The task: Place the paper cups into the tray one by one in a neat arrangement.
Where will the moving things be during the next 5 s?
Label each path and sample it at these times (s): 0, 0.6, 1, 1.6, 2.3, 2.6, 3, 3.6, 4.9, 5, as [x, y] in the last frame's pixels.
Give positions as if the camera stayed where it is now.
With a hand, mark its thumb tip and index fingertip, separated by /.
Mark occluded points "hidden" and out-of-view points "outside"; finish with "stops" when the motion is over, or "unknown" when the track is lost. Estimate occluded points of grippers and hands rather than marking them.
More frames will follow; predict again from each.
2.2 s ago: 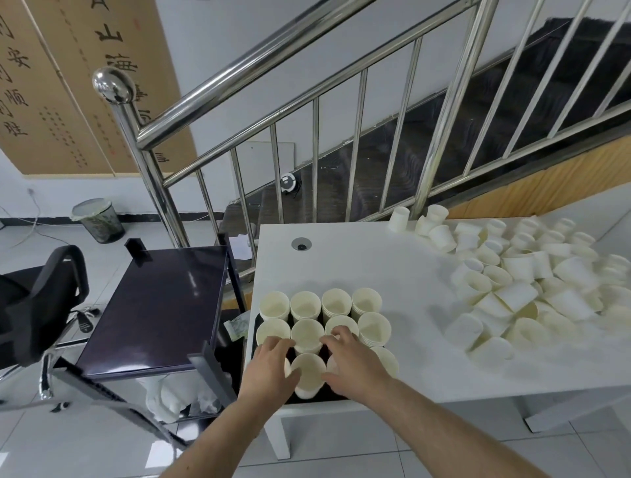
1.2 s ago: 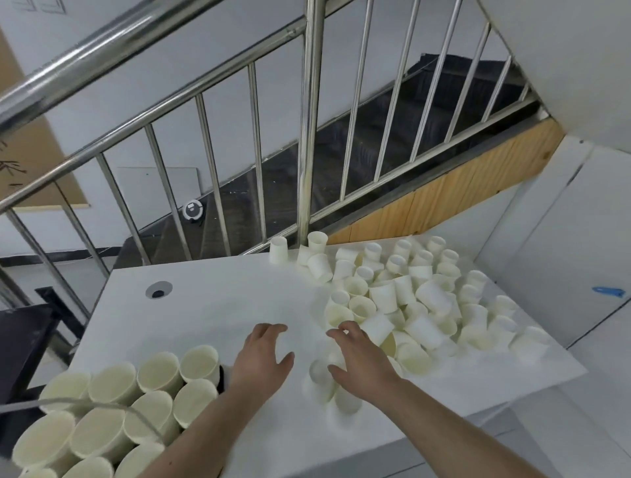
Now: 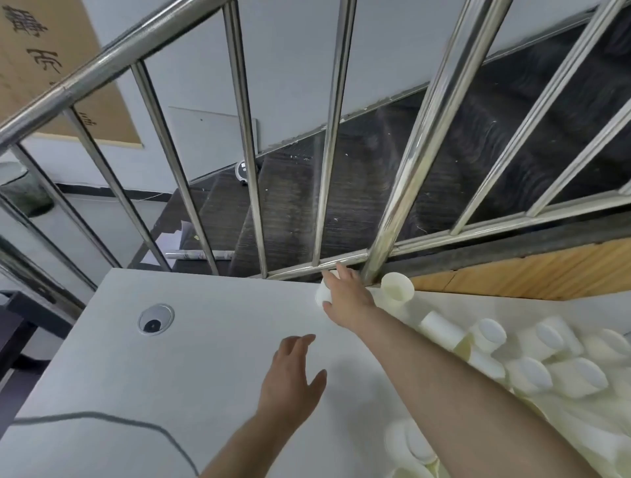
white paper cup: [326, 292] [320, 315] [329, 347] [331, 360] [333, 358] [347, 369] [352, 434] outside outside outside
white paper cup: [396, 291] [396, 291] [396, 291] [392, 288] [400, 288] [412, 294] [410, 358] outside outside outside
left hand: [322, 363]/[312, 326] [324, 357]/[293, 314] [338, 351]/[318, 311] [342, 370]/[333, 319] [343, 368]/[335, 321] [357, 381]/[350, 328] [363, 449]/[358, 377] outside outside outside
right hand: [326, 298]/[324, 268] [332, 300]/[331, 287] [347, 337]/[335, 336] [381, 298]/[386, 276] [393, 295]/[388, 281] [405, 301]/[408, 280] [402, 382]/[404, 337] outside outside outside

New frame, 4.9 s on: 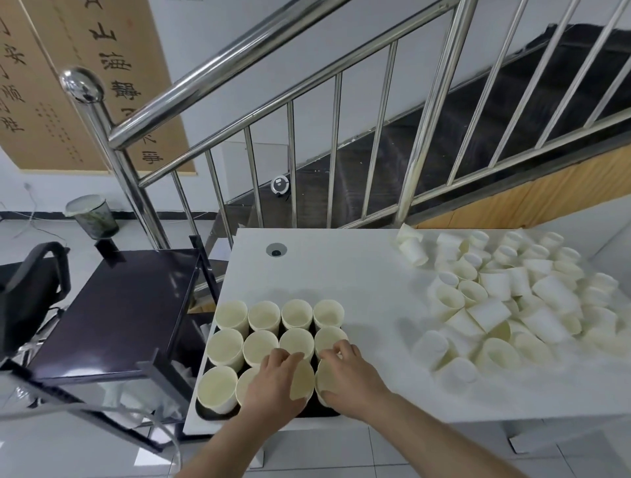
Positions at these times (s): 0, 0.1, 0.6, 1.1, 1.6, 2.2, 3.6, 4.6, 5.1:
white paper cup: [413, 252] [413, 252] [413, 252] [413, 252] [413, 252] [413, 252] [405, 252] [384, 253] [385, 252]
white paper cup: [408, 235] [408, 235] [408, 235] [408, 235] [408, 235] [408, 235] [408, 235] [400, 242] [399, 249]
left hand: [306, 392]/[303, 347] [306, 392]/[305, 349] [307, 395]/[301, 351] [312, 387]/[304, 347] [395, 341]/[384, 307] [429, 286]/[418, 263] [405, 242]/[388, 235] [392, 255]/[380, 241] [391, 257]/[380, 241]
right hand: [325, 385]/[322, 352] [324, 390]/[321, 353] [323, 392]/[321, 354] [326, 387]/[325, 350] [404, 348]/[402, 315] [455, 296]/[455, 273] [408, 261]/[408, 245] [413, 250]/[391, 235] [399, 250]/[394, 234]

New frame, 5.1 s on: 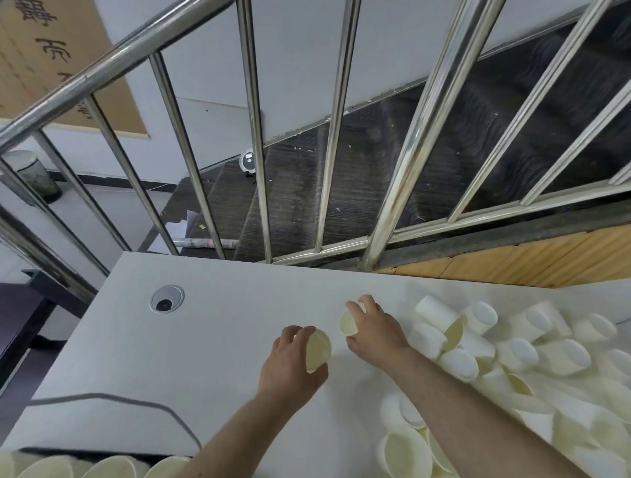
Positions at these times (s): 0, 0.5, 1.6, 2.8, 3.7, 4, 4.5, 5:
white paper cup: [315, 351] [319, 392] outside outside outside stops
white paper cup: [352, 322] [373, 372] outside outside outside outside stops
left hand: [324, 361]/[314, 323] [324, 414]/[317, 353] outside outside outside outside outside outside
right hand: [348, 331]/[347, 299] [369, 394]/[361, 339] outside outside outside outside outside outside

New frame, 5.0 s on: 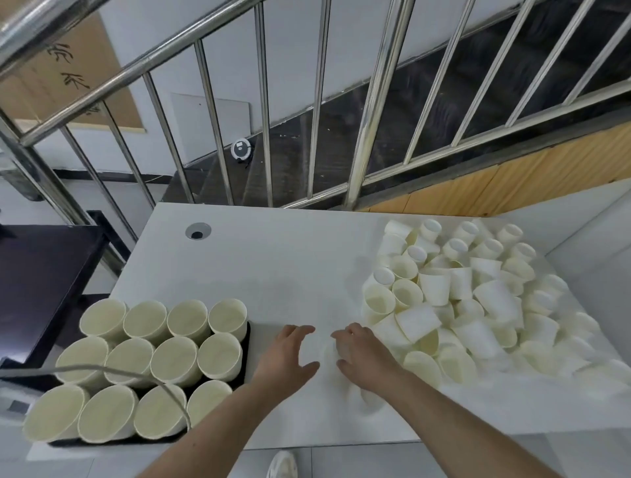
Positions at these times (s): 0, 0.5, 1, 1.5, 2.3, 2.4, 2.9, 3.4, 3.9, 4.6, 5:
white paper cup: [338, 350] [343, 332] [316, 360] [316, 364] [329, 367] [330, 370] [320, 370] [311, 361] [300, 369] [225, 411] [164, 395]
white paper cup: [365, 396] [365, 396] [369, 396] [349, 348] [338, 364] [340, 368] [342, 373] [342, 371] [334, 377] [284, 400] [220, 388]
left hand: [319, 358]/[313, 323] [353, 340]/[335, 305] [317, 374]/[317, 331] [345, 382]/[325, 322] [344, 382]/[343, 332] [342, 387]/[347, 338] [331, 396]/[335, 338] [312, 372]/[315, 330] [300, 384]/[305, 338] [236, 444]/[229, 375] [165, 424]/[162, 360]
right hand: [339, 356]/[332, 329] [366, 322]/[356, 317] [367, 406]/[355, 370] [363, 337]/[360, 327] [354, 353]/[356, 335] [353, 368]/[353, 337] [339, 394]/[339, 334] [340, 385]/[335, 340] [329, 396]/[326, 346] [275, 441]/[273, 374] [195, 427]/[206, 359]

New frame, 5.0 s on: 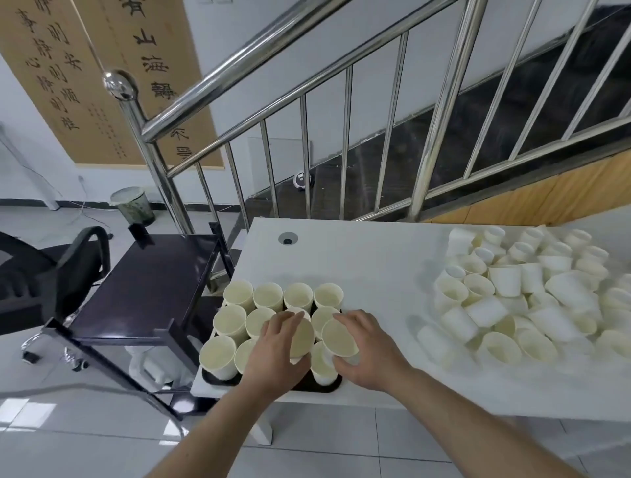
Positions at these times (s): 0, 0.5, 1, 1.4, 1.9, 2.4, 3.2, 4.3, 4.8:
white paper cup: [301, 338] [298, 354] [296, 360] [297, 359] [285, 358] stops
white paper cup: [339, 337] [326, 353] [325, 360] [325, 360] [320, 361] stops
white paper cup: [437, 345] [437, 345] [437, 345] [437, 345] [437, 345] [437, 345] [436, 330] [448, 327] [449, 329]
left hand: [309, 353]/[302, 309] [300, 363]/[301, 322] [295, 368]/[299, 330] [299, 364]/[303, 329] [388, 355]/[386, 319] [442, 346]/[430, 315] [445, 327]/[425, 311] [458, 337]/[444, 303] [459, 340]/[445, 306]
right hand: [332, 355]/[333, 310] [317, 362]/[322, 321] [318, 368]/[323, 329] [322, 366]/[326, 328] [415, 358]/[418, 320] [465, 343]/[460, 310] [456, 319]/[448, 307] [493, 294]/[509, 288] [485, 313]/[492, 288]

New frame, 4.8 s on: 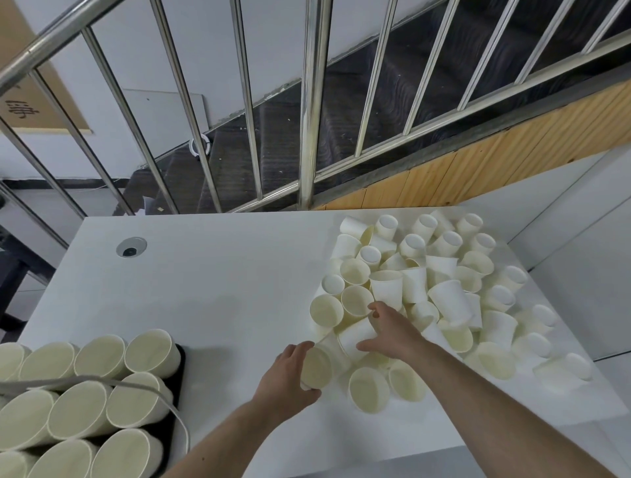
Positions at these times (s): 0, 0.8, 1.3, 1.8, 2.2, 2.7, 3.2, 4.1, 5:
white paper cup: [315, 368] [319, 365] [311, 364] [287, 366] [271, 360] [265, 360] [266, 361] outside [62, 477]
white paper cup: [357, 338] [360, 346] [343, 347] [322, 352] [311, 349] [304, 355] [300, 357] [210, 447] [107, 463]
left hand: [321, 387]/[312, 338] [325, 384]/[316, 336] [318, 381]/[308, 334] [294, 383]/[283, 336] [277, 377]/[265, 332] [265, 377]/[260, 331] [263, 373]/[269, 329] outside/[132, 447] outside/[64, 431]
right hand: [355, 344]/[370, 304] [367, 358]/[350, 327] [334, 353]/[339, 329] [316, 359]/[323, 335] [306, 358]/[323, 346] [308, 376]/[314, 359] [296, 369]/[288, 330] outside/[188, 426] outside/[84, 428]

